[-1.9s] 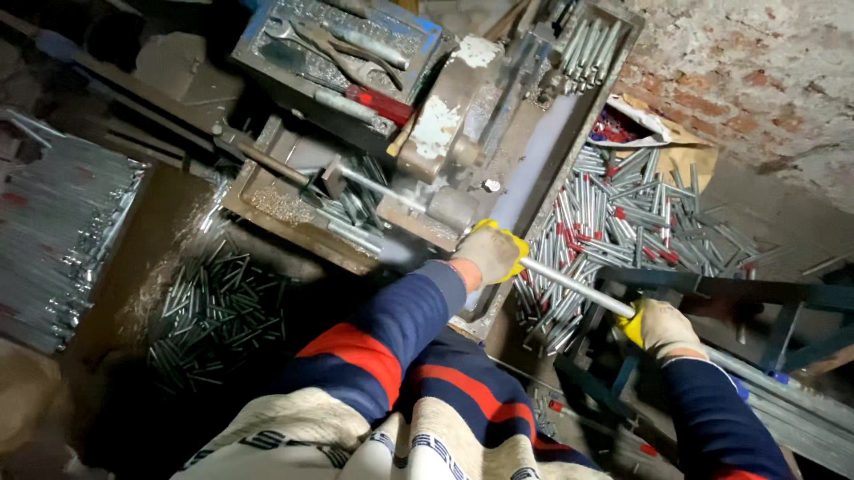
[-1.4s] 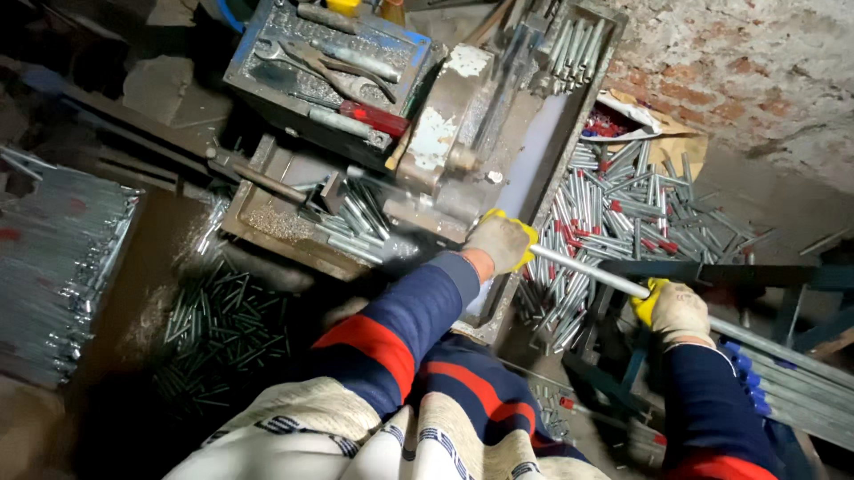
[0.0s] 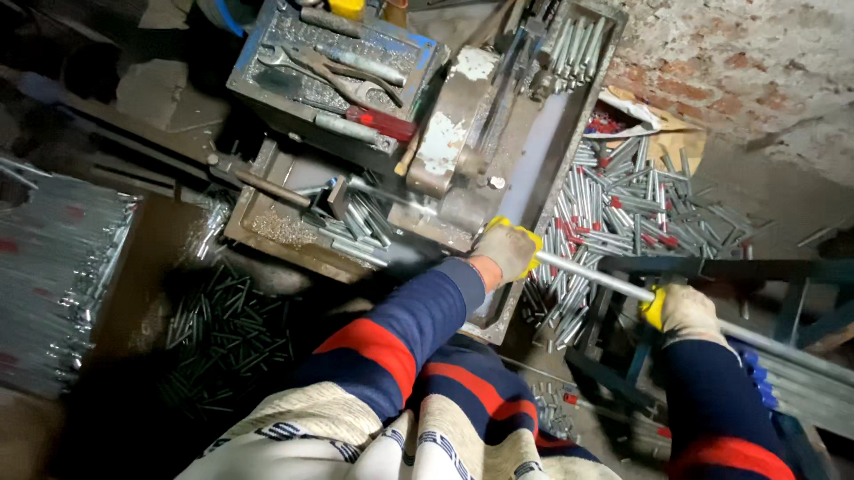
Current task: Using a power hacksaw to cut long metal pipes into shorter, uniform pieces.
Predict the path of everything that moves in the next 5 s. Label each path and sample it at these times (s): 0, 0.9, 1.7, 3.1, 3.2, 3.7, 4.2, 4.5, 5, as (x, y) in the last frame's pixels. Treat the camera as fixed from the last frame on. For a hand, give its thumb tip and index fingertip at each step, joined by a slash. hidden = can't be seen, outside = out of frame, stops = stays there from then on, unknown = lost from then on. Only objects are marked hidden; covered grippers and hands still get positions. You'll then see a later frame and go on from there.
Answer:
left hand: (529, 255)/(524, 257) (531, 259)/(519, 252) (542, 258)/(528, 254) (530, 261)/(522, 261) (532, 262)/(524, 260) (530, 256)/(519, 253) (518, 269)/(509, 264) (527, 259)/(519, 256) (535, 253)/(525, 245)
right hand: (642, 309)/(657, 306) (643, 306)/(662, 307) (652, 302)/(660, 302) (640, 308)/(653, 307) (643, 311)/(657, 307) (634, 301)/(656, 295) (642, 321)/(646, 319) (643, 309)/(650, 306) (662, 305)/(672, 295)

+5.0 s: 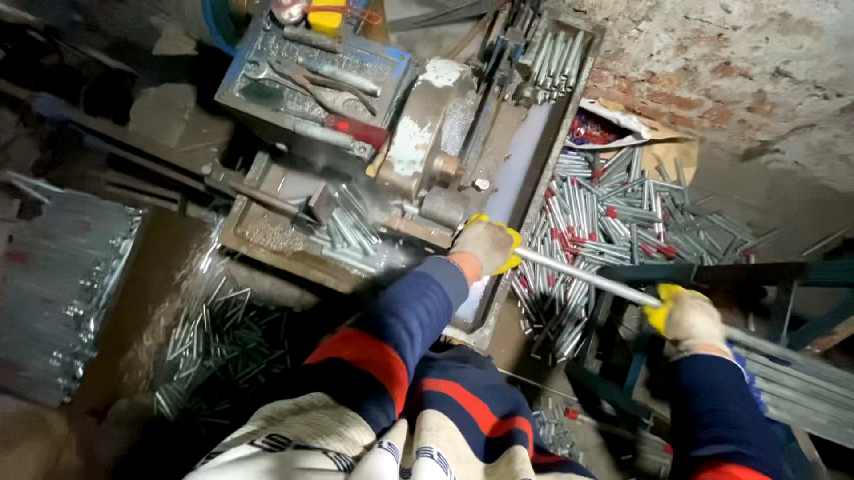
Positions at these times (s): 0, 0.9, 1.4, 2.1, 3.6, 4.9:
long silver metal pipe: (592, 279) (576, 281) (577, 275) (585, 284) (603, 296) (582, 282)
left hand: (520, 259)/(511, 251) (507, 265)/(503, 266) (513, 257)/(504, 256) (517, 266)/(505, 260) stops
right hand: (652, 311)/(662, 300) (611, 307)/(624, 307) (611, 298)/(628, 294) (625, 317)/(644, 308) (673, 325)/(683, 329) (622, 309)/(637, 306)

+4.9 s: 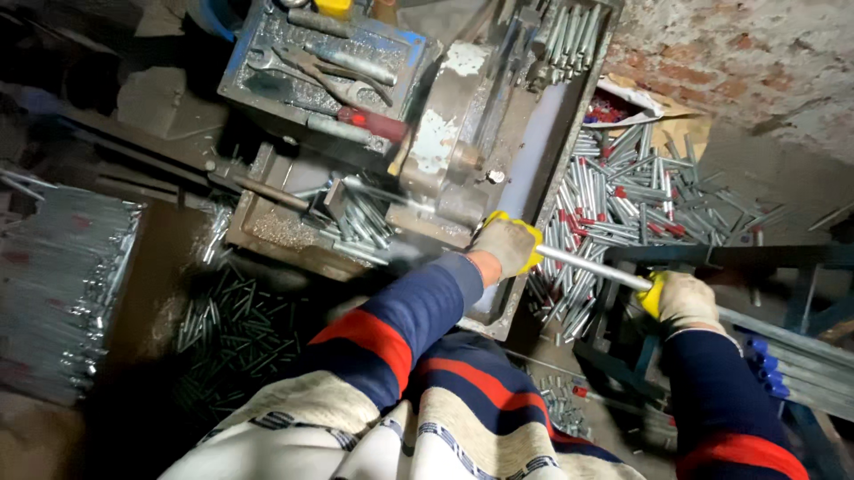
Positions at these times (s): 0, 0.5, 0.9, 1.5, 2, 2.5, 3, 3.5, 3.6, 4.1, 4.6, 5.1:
long silver metal pipe: (598, 269) (588, 286) (589, 280) (600, 261) (609, 288) (596, 274) (601, 264) (600, 272) (601, 274) (607, 269) (612, 263) (603, 274)
right hand: (638, 295)/(652, 291) (628, 303)/(646, 298) (639, 303)/(642, 302) (634, 288)/(652, 283) (694, 331)/(710, 318) (643, 302)/(664, 302) (647, 296)/(661, 287) (641, 283)/(661, 287) (642, 285)/(663, 294) (649, 293)/(668, 292) (656, 290)/(669, 282) (652, 300)/(663, 288)

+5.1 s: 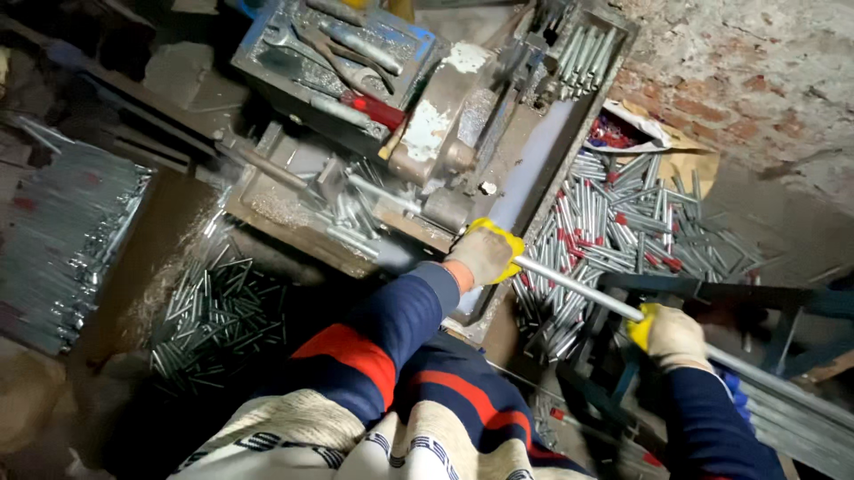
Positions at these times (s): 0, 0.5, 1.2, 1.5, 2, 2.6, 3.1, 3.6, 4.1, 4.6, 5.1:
long silver metal pipe: (584, 292) (585, 288) (587, 283) (580, 299) (595, 287) (596, 307) (582, 302) (588, 290) (592, 285) (586, 299) (595, 284)
right hand: (631, 325)/(644, 315) (626, 316)/(640, 317) (627, 315)/(648, 315) (623, 332)/(643, 328) (641, 328)/(662, 323) (688, 366)/(707, 357) (627, 332)/(644, 331) (630, 326)/(650, 323) (627, 317)/(658, 311) (630, 336)/(651, 336) (648, 335)/(660, 319)

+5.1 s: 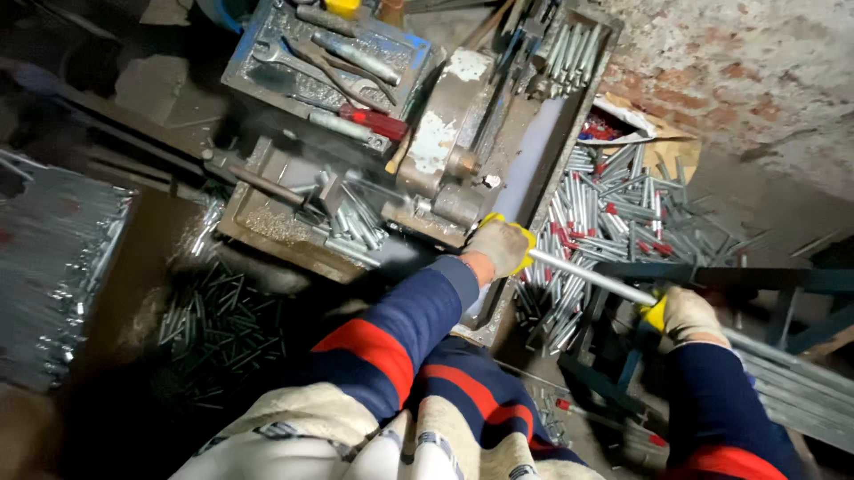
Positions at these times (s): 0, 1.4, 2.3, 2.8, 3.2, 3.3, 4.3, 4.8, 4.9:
long silver metal pipe: (598, 280) (593, 284) (596, 291) (602, 284) (604, 284) (608, 299) (595, 283) (597, 276) (588, 286)
right hand: (652, 325)/(662, 309) (636, 315)/(646, 312) (644, 331)/(663, 326) (663, 334)/(676, 316) (683, 330)/(690, 309) (690, 348)/(705, 337) (633, 313)/(648, 309) (634, 304)/(661, 302) (632, 308)/(655, 309)

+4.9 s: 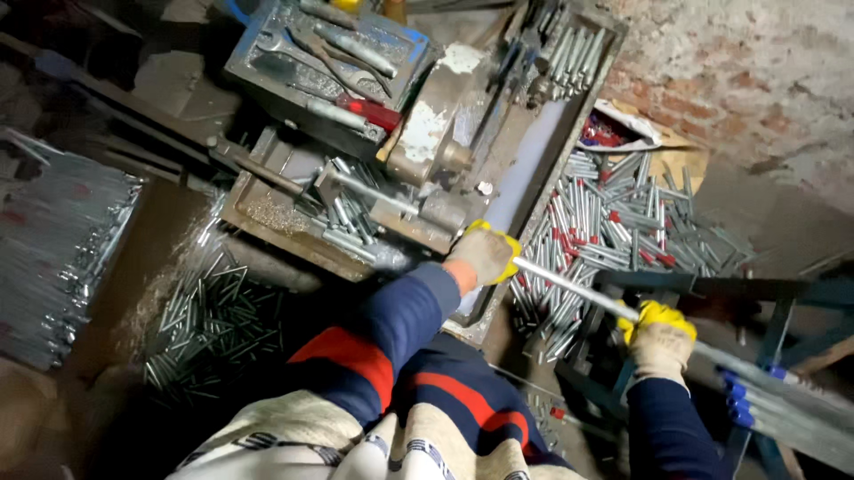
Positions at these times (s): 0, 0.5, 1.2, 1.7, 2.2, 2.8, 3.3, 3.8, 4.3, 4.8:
long silver metal pipe: (579, 291) (581, 291) (595, 281) (577, 303) (582, 292) (588, 283) (579, 298) (591, 285) (603, 297) (579, 289)
right hand: (624, 315)/(647, 317) (627, 322)/(639, 323) (660, 325)/(670, 321) (636, 342)/(647, 336) (631, 320)/(637, 319) (630, 309)/(647, 308) (614, 333)/(633, 326) (640, 329)/(653, 313) (681, 345)/(694, 335) (619, 310)/(621, 311)

